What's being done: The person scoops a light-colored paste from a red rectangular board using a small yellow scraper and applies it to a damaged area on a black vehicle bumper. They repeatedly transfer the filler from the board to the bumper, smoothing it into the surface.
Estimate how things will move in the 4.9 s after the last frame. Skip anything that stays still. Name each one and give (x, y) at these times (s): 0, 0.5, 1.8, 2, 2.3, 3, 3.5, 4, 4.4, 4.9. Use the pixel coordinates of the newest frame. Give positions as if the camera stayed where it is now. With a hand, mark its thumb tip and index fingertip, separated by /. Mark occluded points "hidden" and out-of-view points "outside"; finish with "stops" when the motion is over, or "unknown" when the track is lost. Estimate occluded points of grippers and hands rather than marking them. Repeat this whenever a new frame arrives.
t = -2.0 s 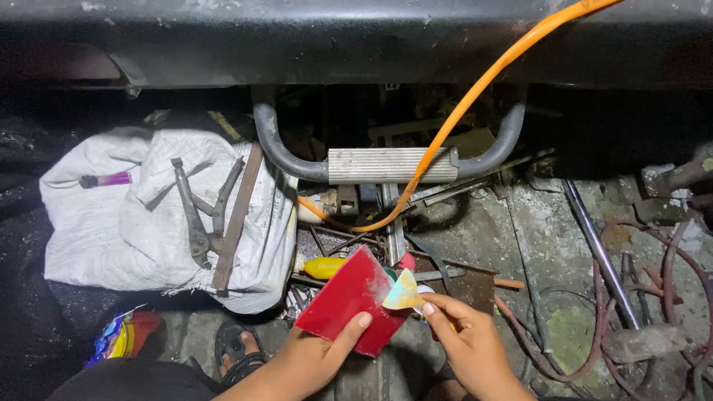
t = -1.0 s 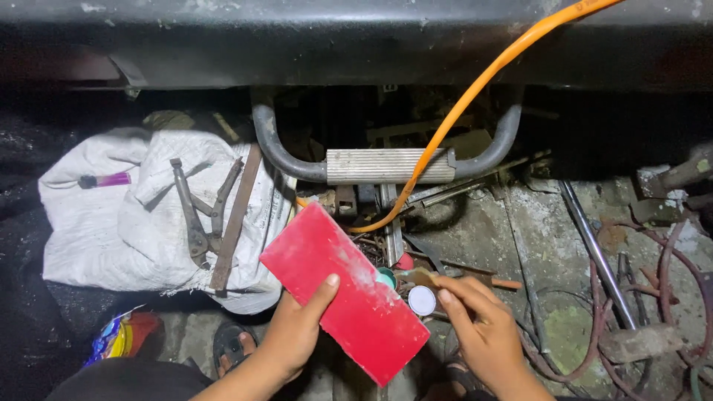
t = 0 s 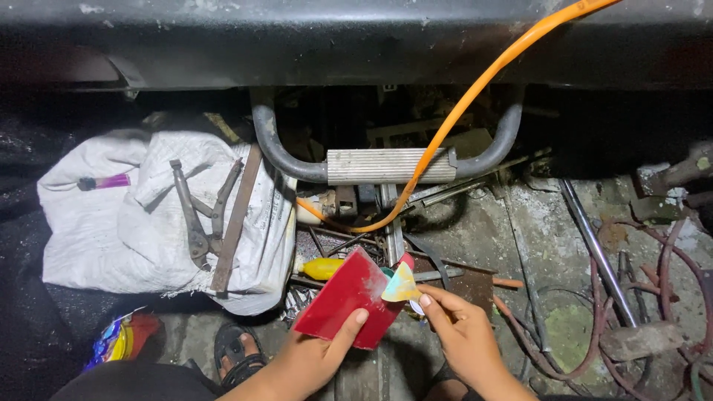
red rectangular board: (350, 299) (326, 266) (349, 293) (353, 299) (357, 300) (362, 311) (354, 299) (355, 300) stops
small yellow scraper: (409, 290) (421, 280) (407, 294) (405, 294) (402, 296) (415, 280) (412, 289) stops
left hand: (366, 315)/(366, 307) (325, 268)/(334, 268) (356, 303)/(361, 296) (362, 311)/(365, 299) (365, 312)/(364, 306) (370, 314)/(373, 310) (341, 280)/(348, 280) (342, 281)/(351, 283) (344, 283)/(353, 291) (346, 287)/(358, 290)
right hand: (423, 299)/(412, 290) (437, 293)/(427, 283) (421, 302)/(411, 292) (419, 303)/(410, 293) (418, 305)/(408, 296) (431, 294)/(419, 281) (435, 303)/(420, 284) stops

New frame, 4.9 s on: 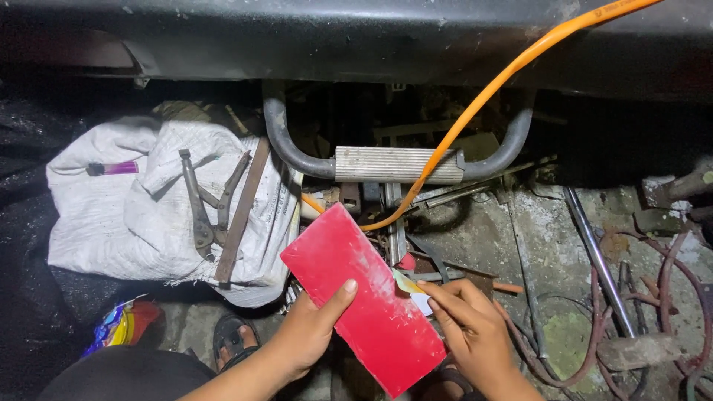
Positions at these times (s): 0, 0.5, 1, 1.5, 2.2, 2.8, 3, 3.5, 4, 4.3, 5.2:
red rectangular board: (363, 300) (364, 294) (353, 295) (370, 322) (367, 308) (365, 298) (347, 280) (362, 319) (358, 294) (369, 305) (357, 294)
small yellow scraper: (416, 286) (436, 267) (427, 286) (423, 295) (423, 297) (433, 291) (446, 282) (421, 293) (425, 289) (423, 296) (419, 290)
left hand: (351, 283)/(362, 287) (351, 288)/(363, 285) (370, 311)/(369, 290) (375, 330)/(397, 288) (351, 285)/(361, 284) (345, 282)/(357, 269) (351, 293)/(358, 287) (381, 317)/(397, 279) (350, 278)/(356, 285) (351, 281)/(362, 280) (374, 310)/(374, 305)
right hand: (436, 305)/(423, 283) (455, 290)/(446, 268) (443, 296)/(431, 286) (436, 304)/(426, 292) (448, 309)/(434, 287) (461, 304)/(445, 282) (464, 296)/(452, 285) (435, 302)/(425, 297) (449, 306)/(438, 285) (447, 310)/(435, 286) (434, 302)/(423, 293)

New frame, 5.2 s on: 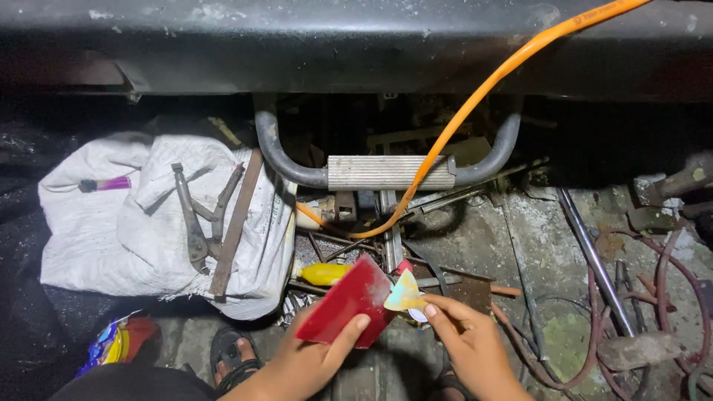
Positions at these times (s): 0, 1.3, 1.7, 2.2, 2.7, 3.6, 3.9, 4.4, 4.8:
red rectangular board: (350, 304) (360, 314) (357, 310) (347, 323) (358, 312) (345, 317) (361, 326) (364, 320) (333, 283)
small yellow scraper: (413, 297) (413, 303) (428, 288) (411, 299) (419, 298) (415, 298) (413, 299) (413, 305) (441, 279)
left hand: (367, 319)/(368, 314) (343, 291)/(353, 284) (335, 292)/(348, 282) (368, 328)/(379, 290) (349, 301)/(357, 301) (363, 323)/(375, 286) (370, 332)/(385, 295) (346, 296)/(359, 294) (340, 297)/(346, 285)
right hand: (428, 309)/(417, 300) (437, 316)/(423, 293) (452, 306)/(439, 281) (425, 312)/(415, 301) (440, 315)/(431, 287) (430, 310)/(420, 300) (427, 311)/(416, 303) (435, 318)/(424, 296) (463, 295)/(453, 283)

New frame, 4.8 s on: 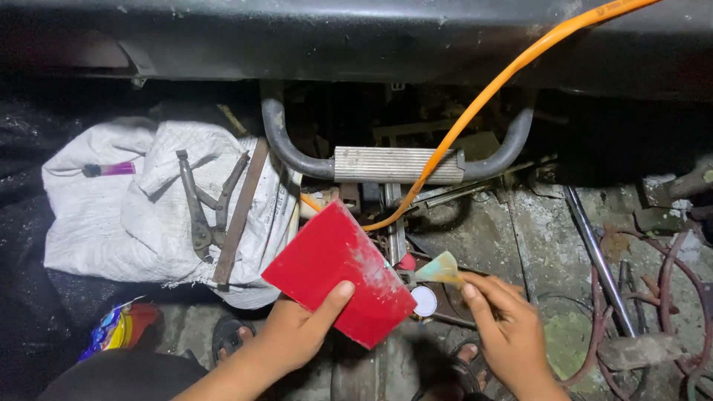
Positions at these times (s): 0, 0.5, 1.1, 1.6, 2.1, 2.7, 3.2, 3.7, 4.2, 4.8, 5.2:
red rectangular board: (339, 275) (374, 320) (367, 311) (346, 290) (374, 317) (368, 313) (370, 311) (351, 285) (357, 305) (372, 321) (368, 313)
small yellow scraper: (447, 274) (420, 295) (415, 297) (432, 286) (420, 299) (414, 301) (428, 293) (432, 290) (421, 293) (429, 285) (423, 306)
left hand: (345, 289)/(352, 278) (369, 330)/(386, 290) (347, 287)/(360, 275) (358, 305)/(362, 306) (362, 325)/(389, 284) (348, 285)/(358, 267) (345, 282)/(358, 268) (355, 299)/(364, 292) (374, 319)/(376, 311) (383, 330)/(381, 334) (346, 286)/(357, 271)
right hand: (469, 291)/(459, 278) (433, 303)/(423, 296) (435, 312)/(426, 290) (449, 298)/(438, 287) (432, 306)/(419, 298) (439, 314)/(427, 292) (453, 308)/(439, 285) (451, 303)/(440, 290) (437, 306)/(426, 292) (446, 301)/(435, 286) (450, 318)/(437, 295)

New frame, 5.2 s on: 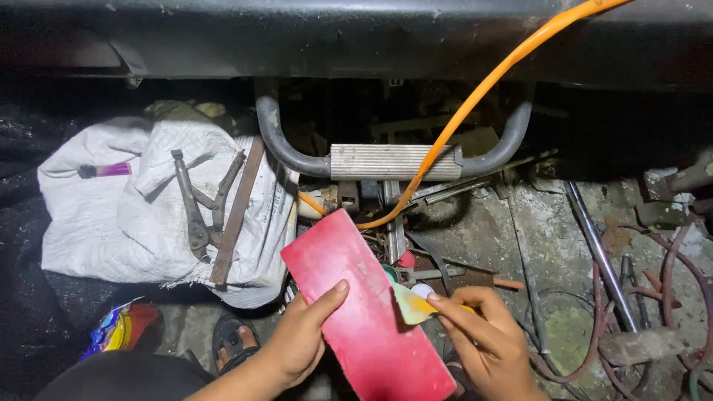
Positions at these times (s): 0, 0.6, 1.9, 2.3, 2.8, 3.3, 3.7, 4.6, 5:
red rectangular board: (367, 314) (369, 319) (356, 337) (363, 304) (367, 319) (341, 285) (360, 310) (364, 310) (346, 294)
small yellow scraper: (421, 306) (422, 308) (424, 298) (426, 297) (423, 309) (428, 291) (417, 292) (430, 297) (419, 292)
left hand: (343, 287)/(355, 271) (338, 286)/(354, 271) (374, 336)/(390, 295) (358, 298)/(364, 306) (344, 290)/(362, 278) (354, 303)/(358, 312) (370, 320)/(384, 285) (338, 283)/(351, 267) (364, 314)/(361, 306)
right hand: (449, 319)/(436, 296) (448, 317)/(434, 298) (439, 308)/(428, 292) (451, 316)/(439, 291) (452, 321)/(438, 297) (446, 305)/(435, 289) (433, 303)/(421, 292) (461, 307)/(445, 286) (435, 304)/(425, 288)

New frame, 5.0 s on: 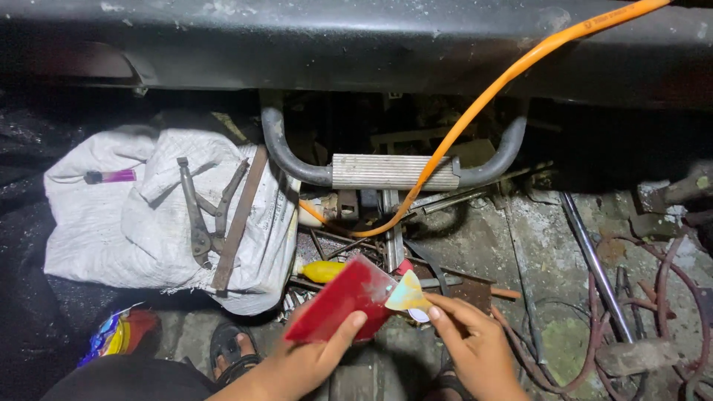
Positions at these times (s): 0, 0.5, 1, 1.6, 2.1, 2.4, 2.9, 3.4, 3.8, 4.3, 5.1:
red rectangular board: (345, 300) (343, 319) (341, 297) (349, 303) (355, 308) (357, 311) (356, 310) (361, 325) (353, 316) (347, 297) (375, 319)
small yellow scraper: (417, 299) (404, 298) (404, 300) (404, 302) (402, 304) (403, 304) (425, 290) (414, 315) (417, 302) stops
left hand: (363, 319)/(360, 312) (364, 322)/(369, 307) (357, 314)/(356, 298) (366, 323)/(364, 316) (372, 323)/(370, 316) (371, 327)/(377, 306) (347, 293)/(353, 300) (342, 303)/(354, 287) (340, 302)/(346, 290) (364, 316)/(372, 305) (360, 333)/(385, 288)
right hand: (433, 311)/(422, 295) (419, 311)/(411, 299) (414, 309)/(407, 295) (415, 310)/(408, 299) (415, 311)/(406, 300) (413, 314)/(407, 303) (445, 313)/(436, 293) (449, 322)/(429, 303) (452, 316)/(436, 292) (437, 315)/(428, 300) (430, 317)/(421, 302)

